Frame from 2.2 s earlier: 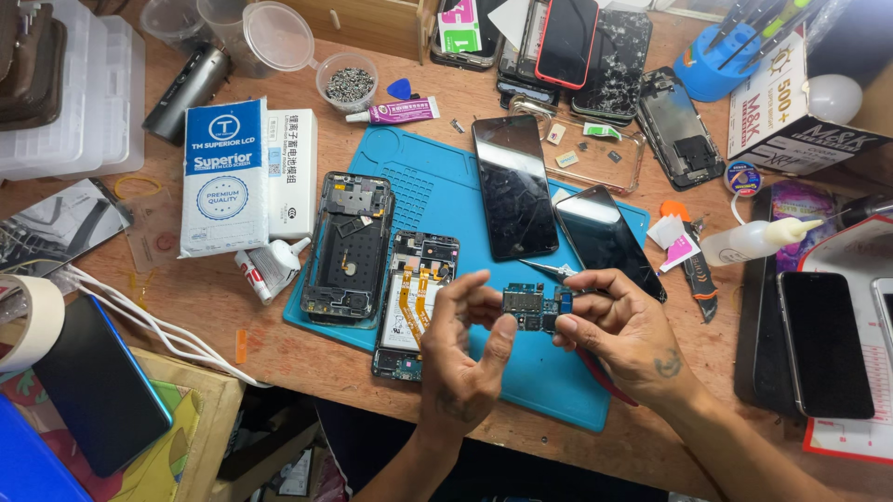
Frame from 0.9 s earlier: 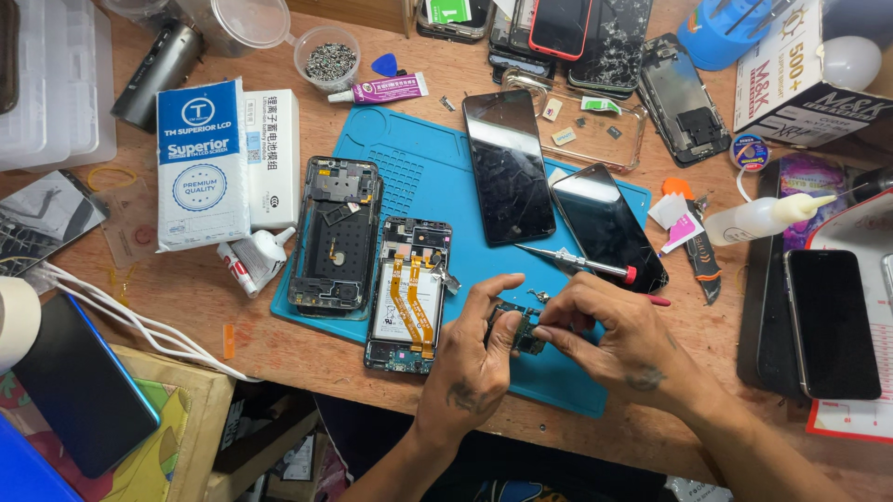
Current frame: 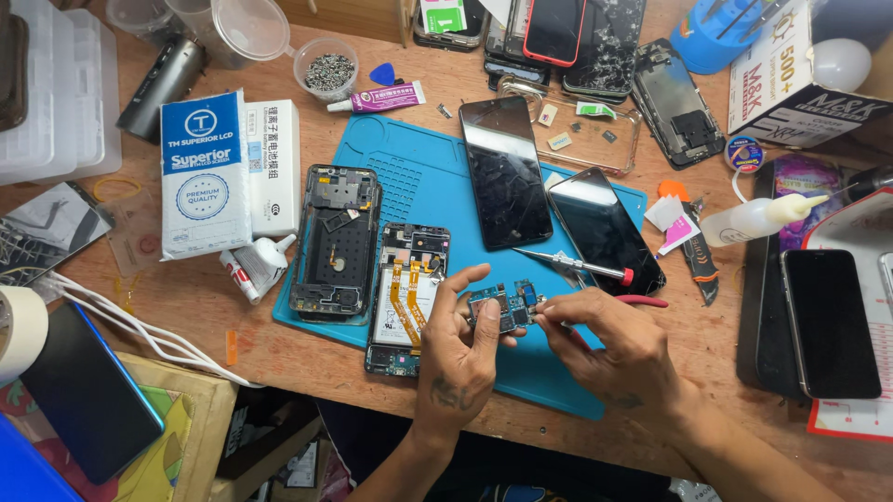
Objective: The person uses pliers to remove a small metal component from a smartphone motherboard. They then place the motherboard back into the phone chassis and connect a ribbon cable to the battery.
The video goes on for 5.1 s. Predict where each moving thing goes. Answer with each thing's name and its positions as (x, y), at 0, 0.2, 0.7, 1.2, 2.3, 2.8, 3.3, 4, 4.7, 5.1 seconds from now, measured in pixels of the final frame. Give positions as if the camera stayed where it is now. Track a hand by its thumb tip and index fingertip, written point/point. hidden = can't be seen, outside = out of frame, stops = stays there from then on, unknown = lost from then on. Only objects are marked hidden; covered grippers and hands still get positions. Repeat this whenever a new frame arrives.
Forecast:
blue smartphone motherboard: (502, 308) (504, 307) (509, 308) (511, 308) (514, 320) (512, 323) (513, 331) (513, 326) stops
left hand: (495, 300)/(492, 270) (501, 307)/(493, 271) (511, 314)/(499, 272) (513, 318)/(501, 274) (516, 322)/(506, 280) (521, 328)/(511, 289) (524, 330)/(517, 292) (524, 332)/(518, 294) (526, 327)/(501, 276) (525, 326)/(506, 277)
right hand: (543, 322)/(552, 311) (543, 319)/(552, 308) (540, 321)/(551, 310) (540, 322)/(551, 311) (560, 316)/(554, 300) (556, 321)/(541, 322) (560, 329)/(543, 330) (560, 331)/(545, 331) (546, 324)/(543, 298) (543, 328)/(542, 291)

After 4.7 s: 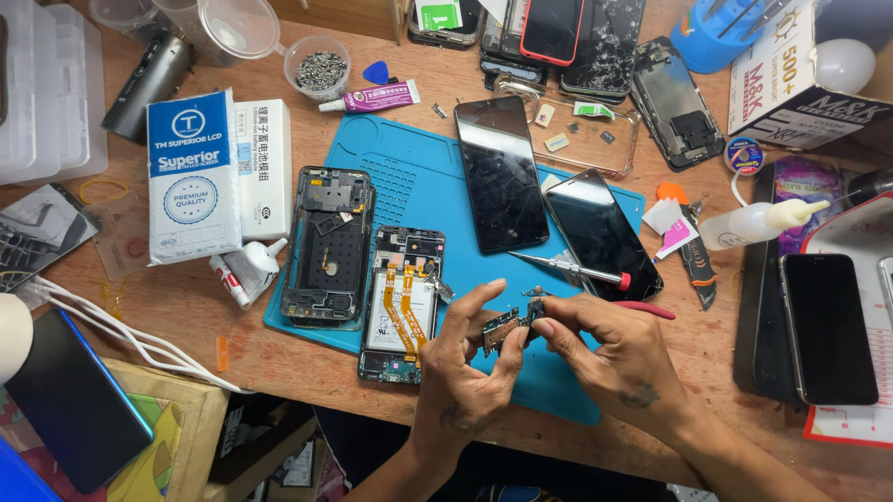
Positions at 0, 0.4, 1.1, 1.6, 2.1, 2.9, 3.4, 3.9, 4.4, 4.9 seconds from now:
blue smartphone motherboard: (511, 328) (511, 327) (505, 325) (498, 324) (493, 320) (479, 318) (474, 315) (510, 323) (538, 296) (522, 309)
black square camera module: (536, 311) (537, 314) (546, 316) (539, 314) (544, 296) (465, 177) (370, 138) (357, 134) stops
left hand: (522, 334)/(496, 282) (521, 334)/(501, 284) (501, 322)/(492, 282) (497, 324)/(482, 279) (496, 322)/(477, 277) (483, 323)/(466, 289) (484, 323)/(465, 284) (515, 339)/(497, 282) (525, 355)/(513, 281) (507, 336)/(508, 277)
right hand: (542, 331)/(539, 305) (539, 335)/(538, 298) (562, 322)/(541, 303) (551, 337)/(541, 305) (550, 320)/(540, 286) (464, 198)/(461, 167) (381, 137)/(355, 110) (562, 299)/(555, 277) (546, 339)/(561, 316) (532, 323)/(540, 301)

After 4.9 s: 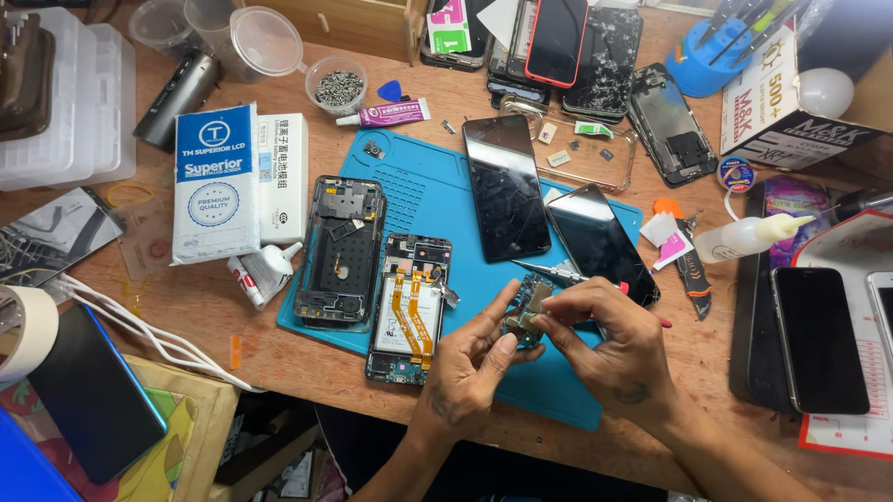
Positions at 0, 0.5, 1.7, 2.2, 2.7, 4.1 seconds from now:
blue smartphone motherboard: (529, 311) (533, 312) (514, 298) (498, 296) (497, 297) (531, 329)
tiny dark phone component: hidden (519, 322) (517, 241) (376, 133) (375, 151) (375, 151)
left hand: (514, 337)/(515, 281) (524, 341)/(527, 295) (505, 321)/(510, 277) (503, 321)/(498, 282) (502, 321)/(494, 282) (502, 330)/(518, 299)
right hand: (539, 325)/(546, 303) (535, 326)/(539, 309) (528, 251)/(528, 236) (388, 137)/(384, 134) (486, 208)/(474, 191) (550, 360)/(565, 305)

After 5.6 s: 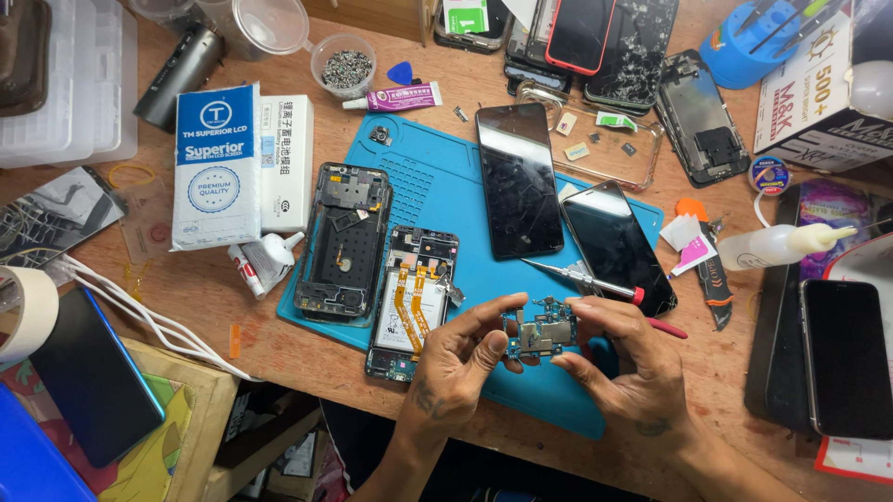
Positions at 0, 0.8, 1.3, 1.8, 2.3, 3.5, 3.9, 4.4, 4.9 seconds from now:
left hand: (506, 337)/(524, 301) (505, 338)/(523, 302) (504, 339)/(523, 303) (506, 343)/(523, 306) (525, 359)/(524, 303) (499, 342)/(514, 296) (500, 347)/(518, 299) (502, 353)/(518, 305) (502, 361)/(517, 308)

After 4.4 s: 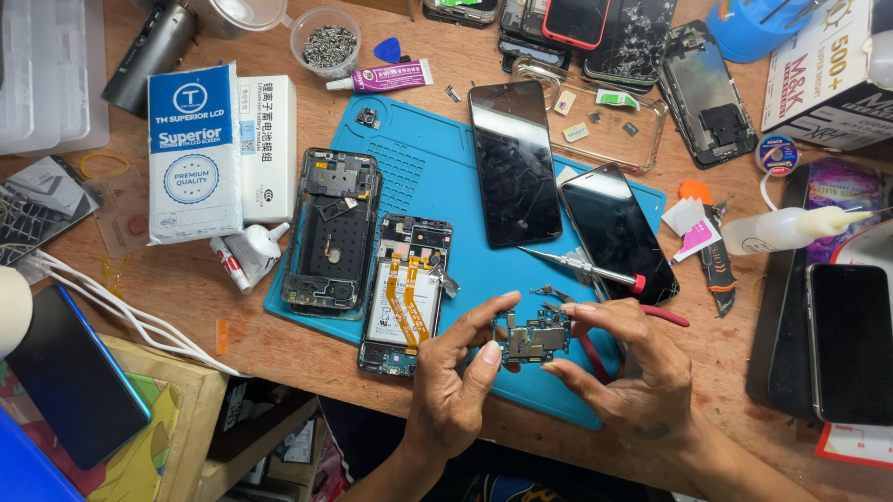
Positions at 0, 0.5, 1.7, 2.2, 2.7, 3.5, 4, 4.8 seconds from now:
blue smartphone motherboard: (533, 337) (533, 341) (542, 326) (529, 337) (519, 332) (519, 332) (515, 333) (412, 205)
left hand: (496, 348)/(513, 297) (496, 356)/(512, 300) (532, 354)/(514, 273) (501, 331)/(493, 291) (481, 317)/(492, 309) (482, 314)/(492, 309) (479, 312)/(490, 310) (392, 200)/(384, 183)
right hand: (550, 371)/(581, 310) (551, 376)/(580, 312) (549, 367)/(548, 360) (558, 360)/(557, 317) (556, 364)/(557, 328) stops

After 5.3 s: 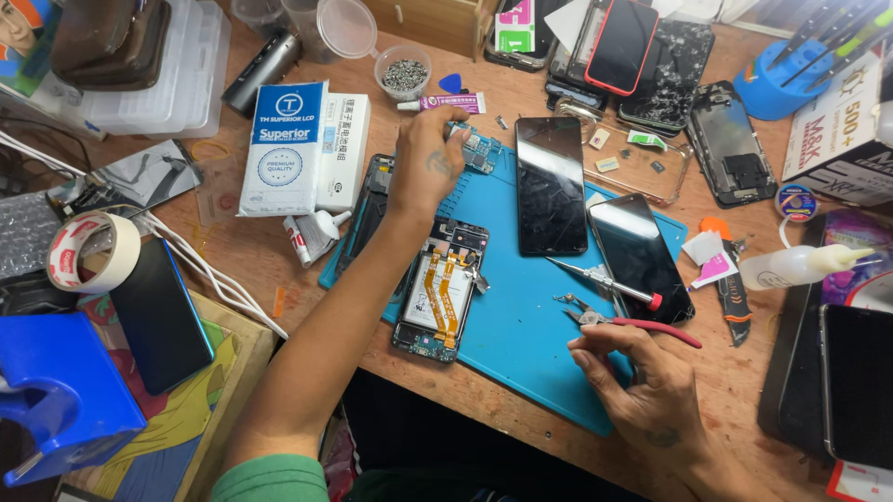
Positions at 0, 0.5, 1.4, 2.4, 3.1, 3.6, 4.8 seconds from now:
small bent metal shield scrap: (567, 298) (567, 298) (573, 295) (477, 368) hidden hidden hidden
left hand: (466, 132)/(463, 115) (472, 234)/(467, 213) (585, 294)/(575, 287) (464, 368)/(463, 346) outside outside outside
right hand: (582, 360)/(589, 332) (571, 362)/(579, 334) (603, 341)/(615, 310) (590, 353)/(599, 321) (570, 272)/(589, 251) (604, 310)/(619, 289) (591, 323)/(602, 298)

